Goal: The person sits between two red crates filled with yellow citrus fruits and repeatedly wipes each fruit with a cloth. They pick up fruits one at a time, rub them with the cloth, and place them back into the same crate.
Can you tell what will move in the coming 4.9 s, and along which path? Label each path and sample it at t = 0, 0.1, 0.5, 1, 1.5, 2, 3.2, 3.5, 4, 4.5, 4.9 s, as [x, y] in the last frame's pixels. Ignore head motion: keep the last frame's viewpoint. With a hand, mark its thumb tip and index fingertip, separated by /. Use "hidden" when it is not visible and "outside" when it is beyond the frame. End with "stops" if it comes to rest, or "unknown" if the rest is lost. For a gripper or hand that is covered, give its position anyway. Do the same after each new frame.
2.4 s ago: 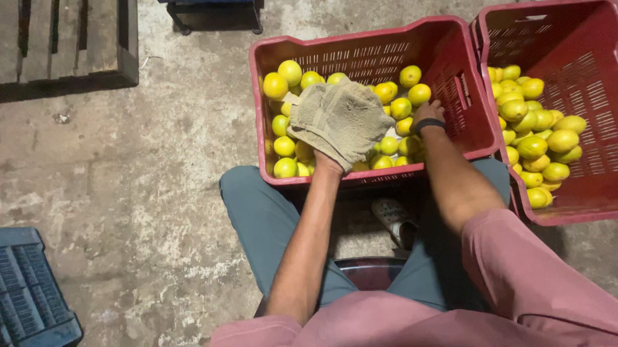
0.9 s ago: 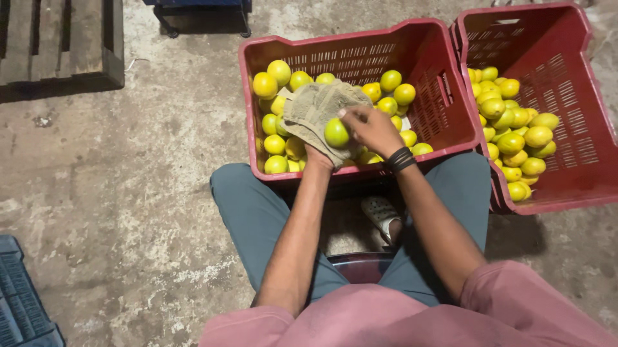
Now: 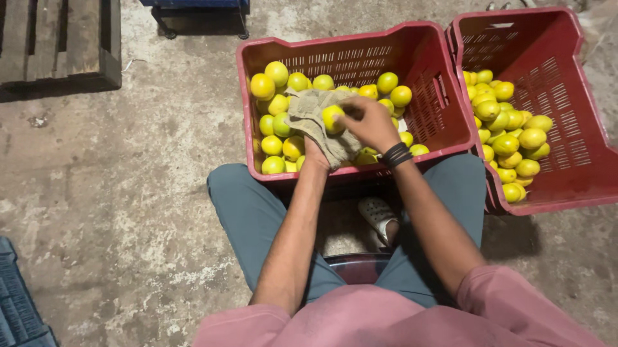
greenish-yellow citrus fruit: [333, 119] [333, 121] [335, 135] [336, 117] [332, 128] [337, 140] [335, 119] [334, 131] [335, 117] [329, 132] [336, 131]
left hand: [315, 107]/[337, 100] [315, 109]/[334, 101] [311, 109]/[338, 103] [316, 108]/[339, 102] [307, 111]/[328, 99] [311, 117]/[342, 106] [308, 113]/[333, 103] [308, 113]/[333, 105] [310, 110]/[335, 101] [305, 116]/[337, 110] [312, 109]/[336, 101]
right hand: [336, 121]/[340, 104] [333, 131]/[336, 108] [337, 132]/[341, 129] [333, 131]/[339, 104] [334, 141]/[334, 115] [337, 137]/[336, 134] [339, 129]/[344, 106] [333, 141]/[339, 117] [345, 124]/[348, 110] [334, 144]/[340, 126] [338, 148]/[339, 114]

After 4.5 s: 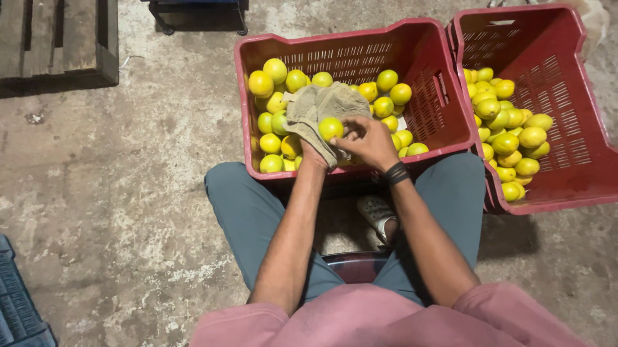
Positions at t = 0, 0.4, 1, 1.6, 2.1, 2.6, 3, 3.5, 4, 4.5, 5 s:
greenish-yellow citrus fruit: [330, 129] [338, 128] [338, 132] [336, 119] [336, 136] [338, 133] [335, 129] [342, 132] [509, 73] [531, 92] [531, 92]
large yellow citrus fruit: [400, 93] [400, 93] [400, 93] [400, 93] [400, 93] [400, 93] [400, 93] [400, 93] [400, 93] [404, 87] [392, 104]
left hand: [306, 112]/[339, 106] [313, 105]/[338, 97] [306, 110]/[331, 99] [310, 110]/[332, 99] [306, 113]/[330, 102] [304, 114]/[324, 100] [309, 114]/[330, 102] [307, 113]/[326, 98] [295, 118]/[319, 100] stops
right hand: [335, 142]/[341, 123] [339, 146]/[340, 111] [338, 146]/[339, 116] [336, 136]/[345, 104] [338, 144]/[339, 121] [338, 149]/[335, 118] [336, 135]/[342, 111] [339, 147]/[342, 114] [499, 73]/[494, 74] [398, 95]/[408, 74] [384, 122]/[386, 102]

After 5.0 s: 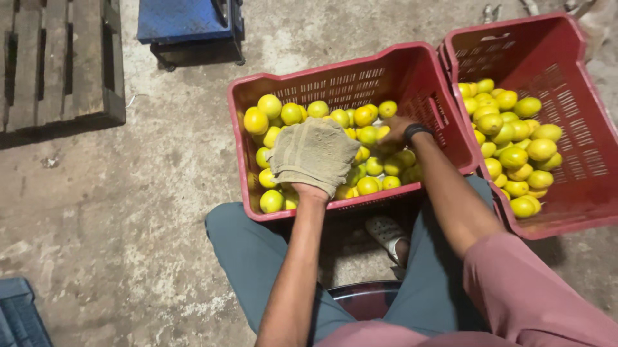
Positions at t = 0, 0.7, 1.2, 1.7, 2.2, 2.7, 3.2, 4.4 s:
large yellow citrus fruit: [383, 133] [319, 169] [323, 169] [324, 177] [322, 175] [327, 173] [321, 174] [326, 182]
left hand: [287, 156]/[308, 136] [296, 151]/[314, 138] [295, 148]/[316, 135] [298, 148]/[320, 136] [294, 149]/[314, 137] [296, 149]/[319, 133] [296, 150]/[322, 140] [293, 151]/[316, 136]
right hand: [378, 149]/[379, 128] [321, 178]/[325, 144] [327, 176]/[330, 146] [336, 155]/[341, 174] [321, 180]/[330, 152] [345, 156]/[347, 145] [329, 171]/[338, 173] [335, 187]/[340, 163]

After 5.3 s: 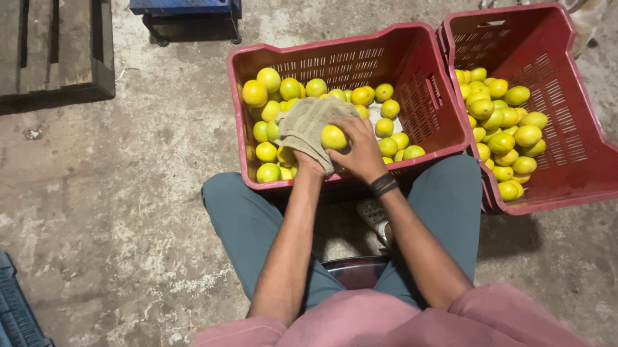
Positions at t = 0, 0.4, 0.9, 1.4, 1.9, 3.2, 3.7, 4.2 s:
large yellow citrus fruit: [334, 138] [346, 146] [328, 132] [340, 138] [331, 131] [332, 135] [325, 132] [331, 124]
left hand: [299, 122]/[317, 107] [295, 121]/[318, 106] [300, 120]/[319, 106] [301, 119]/[323, 106] [300, 120]/[320, 106] [295, 124]/[316, 110] [299, 120]/[323, 108] [310, 116]/[337, 110]
right hand: [330, 151]/[335, 118] [339, 157]/[343, 129] [325, 147]/[334, 115] [335, 151]/[340, 122] [329, 148]/[336, 117] [332, 151]/[335, 121] [331, 138]/[335, 108] [333, 137]/[333, 107]

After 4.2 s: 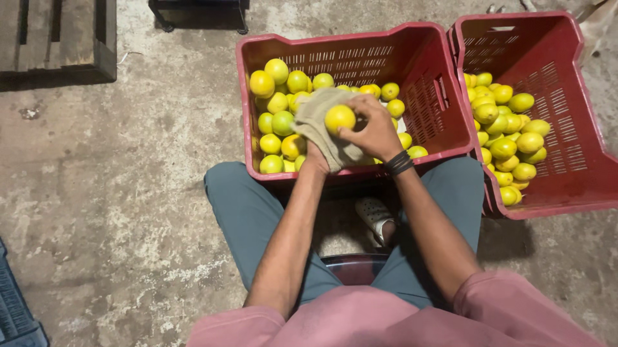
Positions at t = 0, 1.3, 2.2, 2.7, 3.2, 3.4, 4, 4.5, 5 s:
large yellow citrus fruit: [340, 120] [342, 131] [338, 117] [335, 126] [340, 123] [337, 132] [343, 129] [344, 134] [346, 124]
left hand: [318, 110]/[346, 106] [312, 117]/[337, 111] [311, 112]/[336, 104] [307, 115]/[329, 105] [312, 113]/[337, 103] [308, 115]/[333, 106] [315, 114]/[341, 105] [307, 115]/[335, 104] [311, 113]/[337, 101]
right hand: [341, 132]/[343, 102] [336, 137]/[346, 114] [328, 133]/[341, 104] [332, 142]/[339, 110] [337, 136]/[341, 108] [337, 143]/[342, 123] [341, 136]/[347, 113] [340, 148]/[347, 115] [345, 138]/[357, 108]

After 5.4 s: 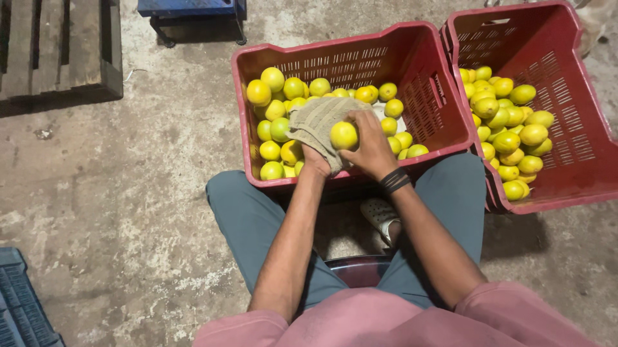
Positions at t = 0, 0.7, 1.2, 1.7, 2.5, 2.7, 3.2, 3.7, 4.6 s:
beige cloth: [319, 123] [337, 130] [332, 127] [322, 127] [323, 129] [326, 127] [317, 131] [315, 126] [319, 124]
large yellow citrus fruit: [344, 136] [441, 89] hidden hidden hidden hidden hidden hidden hidden
yellow citrus fruit: hidden hidden hidden hidden hidden [381, 113] [343, 115] [331, 141] [332, 143]
left hand: [306, 120]/[332, 108] [307, 122]/[333, 111] [299, 126]/[325, 111] [293, 127]/[315, 110] [293, 129]/[317, 110] [293, 127]/[319, 110] [300, 123]/[323, 108] [298, 124]/[320, 110] [307, 120]/[331, 109]
right hand: [341, 152]/[349, 117] [426, 98]/[447, 83] [383, 111]/[384, 95] [344, 146]/[341, 130] [363, 144]/[365, 127] [374, 124]/[388, 103] [348, 133]/[342, 106] [327, 142]/[336, 128] [339, 130]/[338, 142]

